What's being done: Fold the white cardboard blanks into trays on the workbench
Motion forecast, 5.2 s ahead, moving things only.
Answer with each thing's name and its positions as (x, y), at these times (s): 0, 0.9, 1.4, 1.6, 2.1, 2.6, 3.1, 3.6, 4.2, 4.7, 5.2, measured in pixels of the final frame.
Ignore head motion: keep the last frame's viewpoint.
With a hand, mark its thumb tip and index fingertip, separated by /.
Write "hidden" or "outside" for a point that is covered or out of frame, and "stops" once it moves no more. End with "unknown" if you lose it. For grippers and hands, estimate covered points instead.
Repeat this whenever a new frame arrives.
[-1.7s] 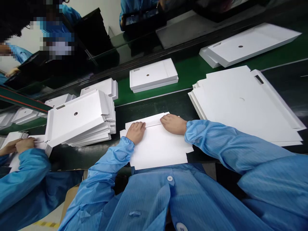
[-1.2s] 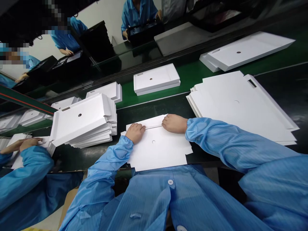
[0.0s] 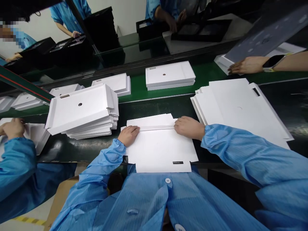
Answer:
white cardboard tray blank: (160, 148) (157, 150) (159, 147) (159, 146) (154, 145) (162, 132) (159, 131) (162, 136) (163, 141) (162, 140) (161, 138)
left hand: (139, 132)/(140, 128) (140, 132)/(140, 132) (138, 128)/(140, 128) (139, 127)/(140, 127) (134, 126)/(134, 126) (136, 124)/(129, 112) (143, 112)/(144, 107) (144, 118)/(152, 110) (156, 128)/(153, 120) (153, 123)/(154, 121) (152, 116)/(153, 113)
right hand: (177, 127)/(178, 128) (146, 131)/(147, 132) (149, 128)/(151, 129) (150, 128)/(151, 128) (174, 127)/(175, 127) (190, 122)/(190, 124) (180, 140)/(184, 144) (167, 114)/(162, 104) (164, 123)/(165, 119) (162, 119)/(161, 120) (159, 117)/(157, 113)

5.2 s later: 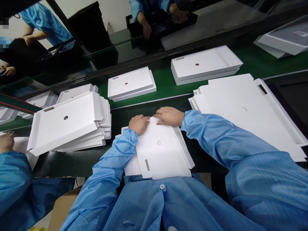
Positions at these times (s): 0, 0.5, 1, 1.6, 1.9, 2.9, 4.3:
white cardboard tray blank: (160, 145) (159, 145) (160, 145) (160, 145) (159, 144) (151, 143) (155, 154)
left hand: (149, 122)/(149, 118) (148, 121)/(149, 117) (145, 123)/(148, 119) (140, 122)/(145, 116) (140, 119)/(147, 114) (140, 126)/(144, 120) (154, 147)/(152, 143)
right hand: (156, 122)/(154, 117) (157, 119)/(157, 117) (167, 117)/(163, 116) (168, 115)/(166, 115) (171, 115)/(169, 115) (169, 123)/(170, 114) (166, 146)/(164, 139)

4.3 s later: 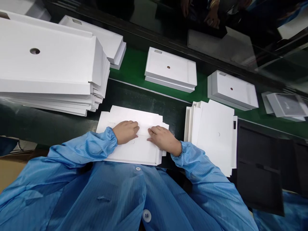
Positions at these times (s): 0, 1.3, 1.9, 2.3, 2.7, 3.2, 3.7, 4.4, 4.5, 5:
left hand: (137, 136)/(136, 132) (138, 126)/(140, 119) (138, 125)/(142, 119) (138, 125)/(142, 121) (138, 124)/(142, 120) (137, 124)/(140, 121) (138, 125)/(141, 121) (140, 125)/(143, 121) (139, 125)/(143, 121) (133, 126)/(135, 120)
right hand: (148, 139)/(148, 132) (149, 128)/(148, 124) (150, 128)/(148, 119) (149, 127)/(147, 122) (150, 126)/(150, 125) (157, 128)/(158, 127) (158, 129)/(158, 130) (160, 130)/(163, 131) (159, 130)/(161, 129) (158, 130)/(155, 127)

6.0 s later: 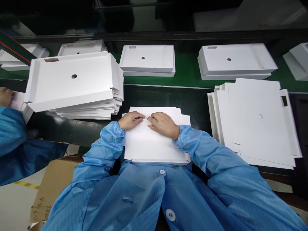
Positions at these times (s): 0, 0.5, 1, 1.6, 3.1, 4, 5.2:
white cardboard tray blank: (154, 141) (154, 143) (153, 148) (157, 151) (150, 142) (156, 141) (155, 138)
left hand: (143, 120)/(146, 118) (135, 127)/(141, 123) (140, 131)/(141, 124) (144, 133)/(143, 125) (141, 121)/(142, 119) (137, 122)/(140, 123) (135, 119)/(138, 120)
right hand: (148, 125)/(148, 119) (148, 129)/(146, 123) (148, 130)/(147, 125) (144, 132)/(146, 128) (142, 125)/(143, 120) (142, 123)/(146, 123) (175, 124)/(177, 123)

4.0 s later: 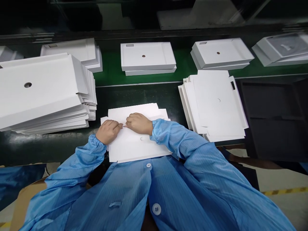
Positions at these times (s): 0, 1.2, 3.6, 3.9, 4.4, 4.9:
white cardboard tray blank: (141, 141) (139, 138) (143, 116) (135, 129) (140, 133) (140, 136)
right hand: (124, 126)/(129, 125) (155, 121)/(157, 119) (157, 114)/(168, 119) (152, 108)/(152, 95) (150, 109)/(146, 101) (150, 110)/(143, 110)

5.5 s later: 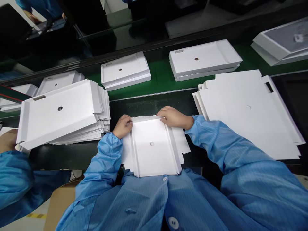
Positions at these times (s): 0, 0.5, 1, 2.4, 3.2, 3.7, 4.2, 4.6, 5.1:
white cardboard tray blank: (152, 145) (153, 150) (153, 149) (154, 146) (146, 145) (48, 104) (60, 111) stops
left hand: (132, 123)/(133, 123) (145, 134)/(144, 127) (145, 130)/(146, 124) (143, 122)/(144, 116) (125, 124)/(127, 120) outside/(4, 130) (12, 133)/outside (140, 130)/(140, 119) (140, 125)/(137, 116)
right hand: (161, 118)/(156, 118) (158, 130)/(160, 127) (155, 129)/(154, 124) (152, 122)/(152, 116) (160, 100)/(157, 98) (154, 120)/(152, 114) (155, 124)/(153, 118) (155, 124)/(154, 118) (158, 121)/(158, 116)

